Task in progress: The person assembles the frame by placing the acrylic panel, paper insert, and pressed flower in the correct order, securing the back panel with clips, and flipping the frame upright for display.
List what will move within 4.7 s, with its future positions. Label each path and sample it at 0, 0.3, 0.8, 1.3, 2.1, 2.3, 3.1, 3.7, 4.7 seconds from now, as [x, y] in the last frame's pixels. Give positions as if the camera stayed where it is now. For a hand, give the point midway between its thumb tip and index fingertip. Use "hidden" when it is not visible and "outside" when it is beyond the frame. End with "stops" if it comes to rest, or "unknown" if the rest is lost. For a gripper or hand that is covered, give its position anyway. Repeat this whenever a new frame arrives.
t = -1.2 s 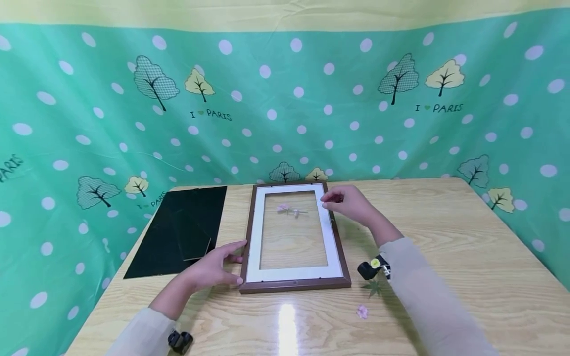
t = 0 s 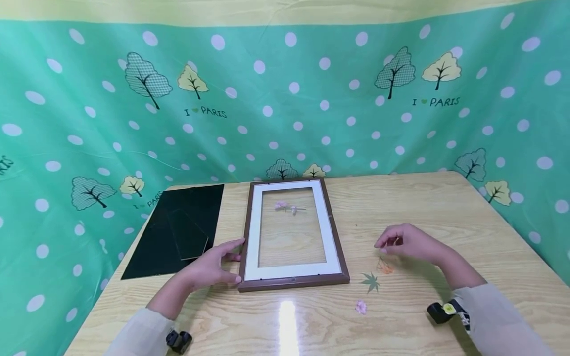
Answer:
orange pressed flower: [387, 269] [387, 269] [381, 268] [377, 267] [376, 268] [376, 269] [374, 272] [372, 269] [362, 244]
right hand: [378, 252] [379, 260] [383, 261] [383, 261] [384, 264] [383, 263] [381, 269] [382, 261] [374, 237]

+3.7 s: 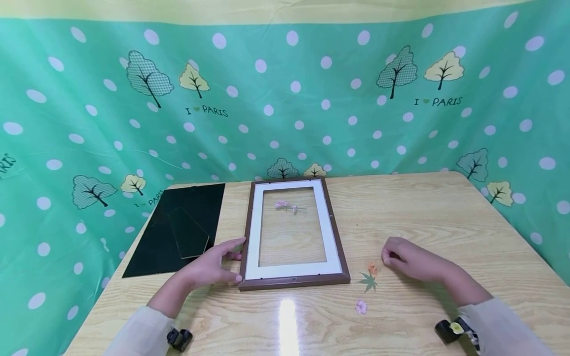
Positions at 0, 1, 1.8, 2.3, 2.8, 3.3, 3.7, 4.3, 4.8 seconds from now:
orange pressed flower: [373, 269] [363, 244] [328, 218] [304, 211] [284, 212] [274, 216] [275, 221] stops
right hand: [383, 262] [375, 237] [334, 212] [308, 202] [287, 205] [276, 210] [278, 211] [287, 202] [311, 207]

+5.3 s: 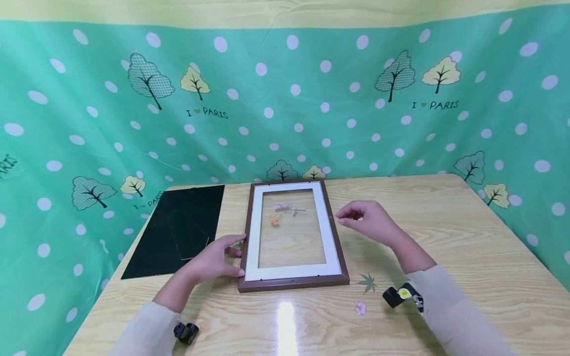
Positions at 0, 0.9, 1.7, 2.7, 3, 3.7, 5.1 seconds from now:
green pressed maple leaf: [369, 283] [369, 283] [368, 280] [369, 266] [372, 266] [364, 253] [304, 215]
right hand: [337, 220] [368, 269] [371, 281] [368, 267] [370, 269] [366, 255] [302, 214]

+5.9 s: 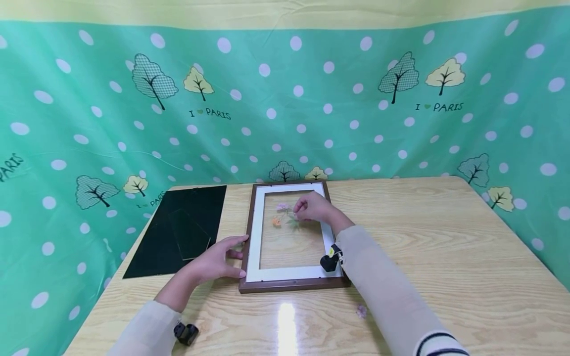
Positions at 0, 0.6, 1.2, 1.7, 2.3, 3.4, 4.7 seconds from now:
small pink pressed blossom: [362, 311] [362, 311] [362, 311] [362, 311] [362, 311] [368, 283] [367, 279]
right hand: [292, 217] [292, 214] [301, 212] [322, 232] [350, 276] [364, 285] [364, 281]

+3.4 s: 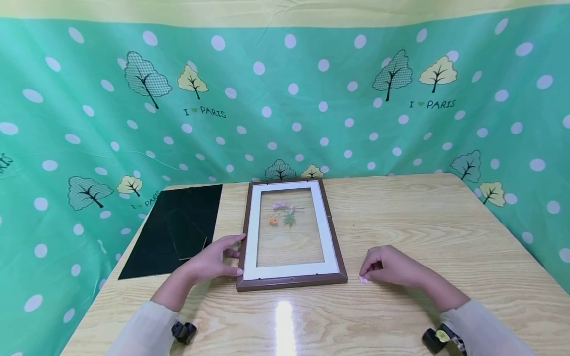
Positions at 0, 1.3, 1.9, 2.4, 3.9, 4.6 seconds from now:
small pink pressed blossom: [364, 279] [363, 275] [365, 276] [363, 279] [328, 219] [310, 215]
right hand: [361, 281] [360, 277] [363, 282] [361, 283] [326, 222] [306, 215]

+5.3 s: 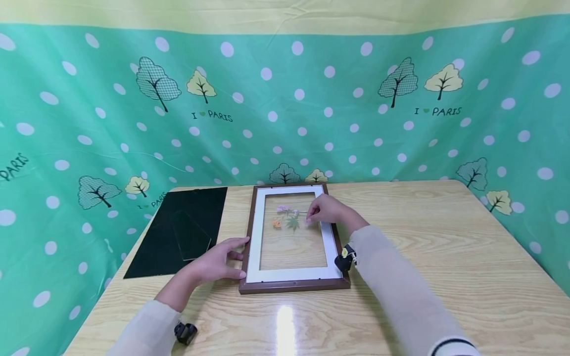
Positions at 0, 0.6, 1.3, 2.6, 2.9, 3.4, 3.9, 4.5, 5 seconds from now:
left hand: [243, 256] [244, 256] [239, 251] [160, 238] [143, 243] [129, 256] [134, 263] [137, 259] [138, 257]
right hand: [306, 223] [306, 219] [315, 214] [337, 237] [335, 242] stops

